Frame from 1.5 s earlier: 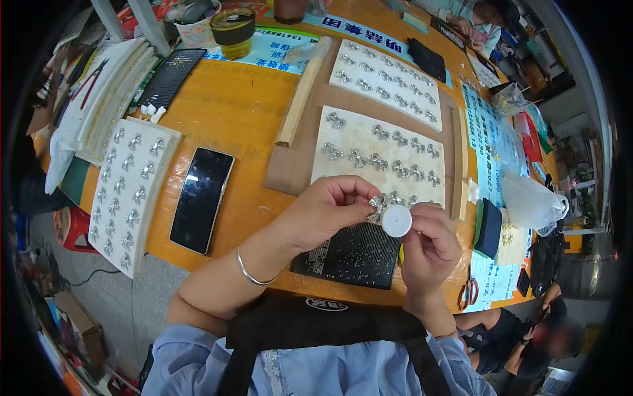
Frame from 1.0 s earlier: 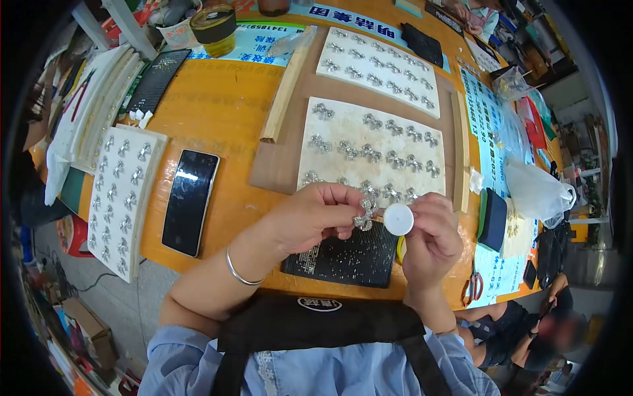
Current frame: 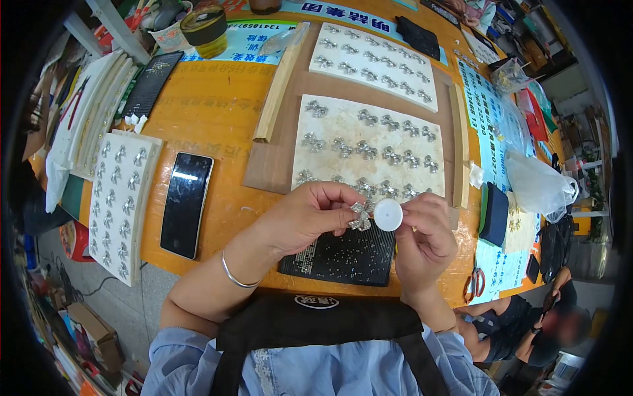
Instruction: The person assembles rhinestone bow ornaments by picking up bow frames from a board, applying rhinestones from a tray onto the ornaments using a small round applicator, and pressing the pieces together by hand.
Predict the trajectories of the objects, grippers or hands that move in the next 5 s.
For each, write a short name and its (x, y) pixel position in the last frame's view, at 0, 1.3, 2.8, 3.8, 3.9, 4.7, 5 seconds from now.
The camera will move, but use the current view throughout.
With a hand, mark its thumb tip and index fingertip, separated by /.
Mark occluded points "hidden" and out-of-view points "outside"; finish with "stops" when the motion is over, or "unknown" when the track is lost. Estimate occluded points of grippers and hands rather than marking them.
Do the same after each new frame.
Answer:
applicator with round white top: (388, 215) (387, 217) (389, 216) (391, 218) (391, 219) (388, 220) (401, 221)
left hand: (354, 215)/(366, 204) (356, 218)/(366, 206) (356, 221)/(368, 211) (352, 225)/(368, 214) stops

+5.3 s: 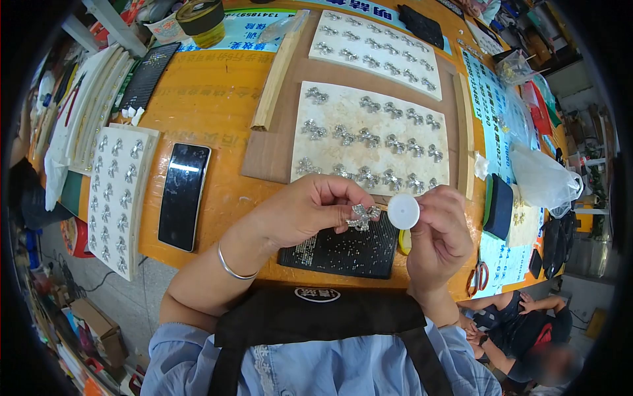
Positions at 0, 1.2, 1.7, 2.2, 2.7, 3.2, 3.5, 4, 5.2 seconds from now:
applicator with round white top: (403, 211) (401, 217) (382, 216) (382, 215) (380, 214) (378, 214) (378, 213) (384, 213) (390, 209)
right hand: (404, 212)/(411, 210) (402, 217)/(408, 216) (393, 216)/(392, 216) (388, 214)/(391, 214) (386, 214)/(390, 213) (385, 214)/(387, 211) (386, 214)/(388, 211) (389, 212)/(392, 211) (394, 208)/(397, 206)

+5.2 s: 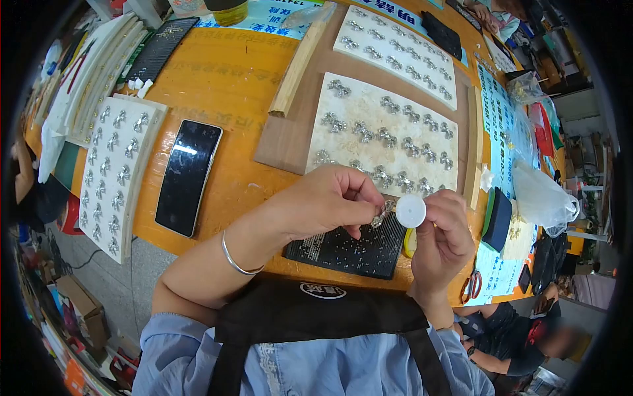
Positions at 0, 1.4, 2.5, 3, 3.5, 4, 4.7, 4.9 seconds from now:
silver rhinestone bow ornament: (382, 213) (381, 213) (387, 223) (386, 227) (386, 227) (386, 226) (382, 223) (381, 223)

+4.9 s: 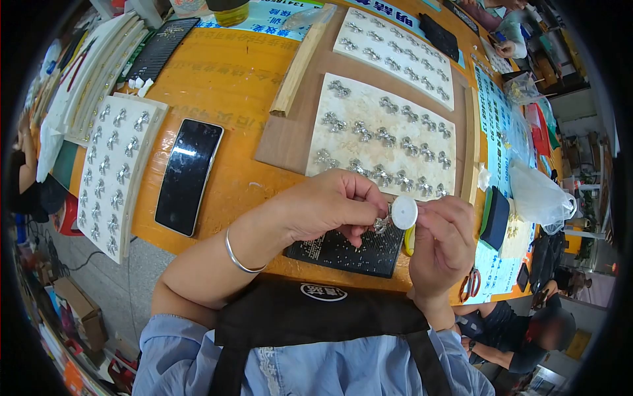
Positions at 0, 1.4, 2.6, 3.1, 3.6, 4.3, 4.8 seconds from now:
silver rhinestone bow ornament: (383, 220) hidden hidden hidden (366, 120) (316, 86) (319, 91)
applicator with round white top: (404, 212) hidden hidden hidden hidden (338, 222) (333, 223)

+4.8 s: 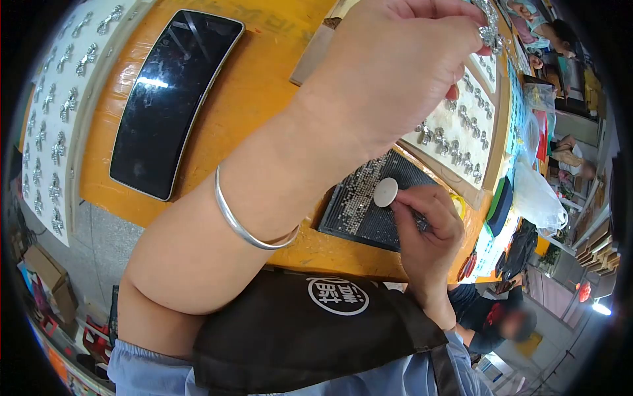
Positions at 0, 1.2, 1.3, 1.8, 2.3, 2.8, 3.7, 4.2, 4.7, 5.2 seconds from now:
silver rhinestone bow ornament: (489, 27) (451, 32) (443, 28) (470, 43) (476, 50) hidden hidden hidden hidden hidden
applicator with round white top: (386, 192) (442, 174) (446, 173) (413, 183) (425, 185) hidden hidden hidden hidden hidden
left hand: (477, 24)/(482, 32) (450, 41)/(455, 24) (442, 38)/(447, 19) (465, 51)/(470, 45) (472, 56)/(472, 45) unknown
right hand: (395, 204)/(399, 194) (447, 186)/(457, 182) (450, 186)/(461, 183) (425, 193)/(422, 181) (433, 201)/(431, 186) (446, 207)/(455, 205) (444, 197)/(453, 195) (435, 205)/(444, 196) (418, 201)/(428, 190) (440, 208)/(451, 199)

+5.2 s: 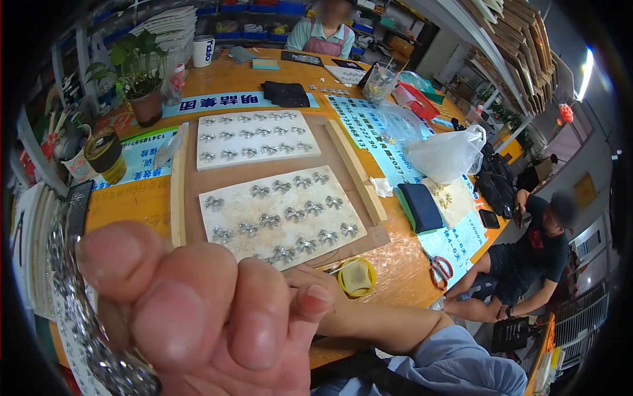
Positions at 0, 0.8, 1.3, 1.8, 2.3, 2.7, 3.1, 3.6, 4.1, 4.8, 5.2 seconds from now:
silver rhinestone bow ornament: (87, 322) (176, 276) (220, 136) (141, 136) hidden hidden hidden hidden hidden hidden hidden
applicator with round white top: hidden hidden hidden hidden (276, 297) (273, 303) (270, 306) (272, 322) (271, 321) (266, 316) (264, 309)
left hand: (90, 284)/(95, 212) (206, 358)/(194, 194) (207, 160)/(231, 132) (132, 177)/(152, 130) (110, 257)/(117, 242) (75, 285)/(76, 274) (76, 304)/(75, 295) (51, 278)/(51, 270) (53, 285)/(53, 278) (65, 294)/(64, 286) (78, 300)/(77, 293)
right hand: (280, 306)/(273, 300) (280, 304)/(273, 298) (270, 305)/(264, 300) (282, 306)/(279, 303) (291, 296)/(280, 294) (288, 301)/(280, 300) (285, 305)/(278, 303) (287, 322)/(279, 319) (286, 320)/(277, 318) (282, 314)/(272, 313) (278, 308)/(270, 305)

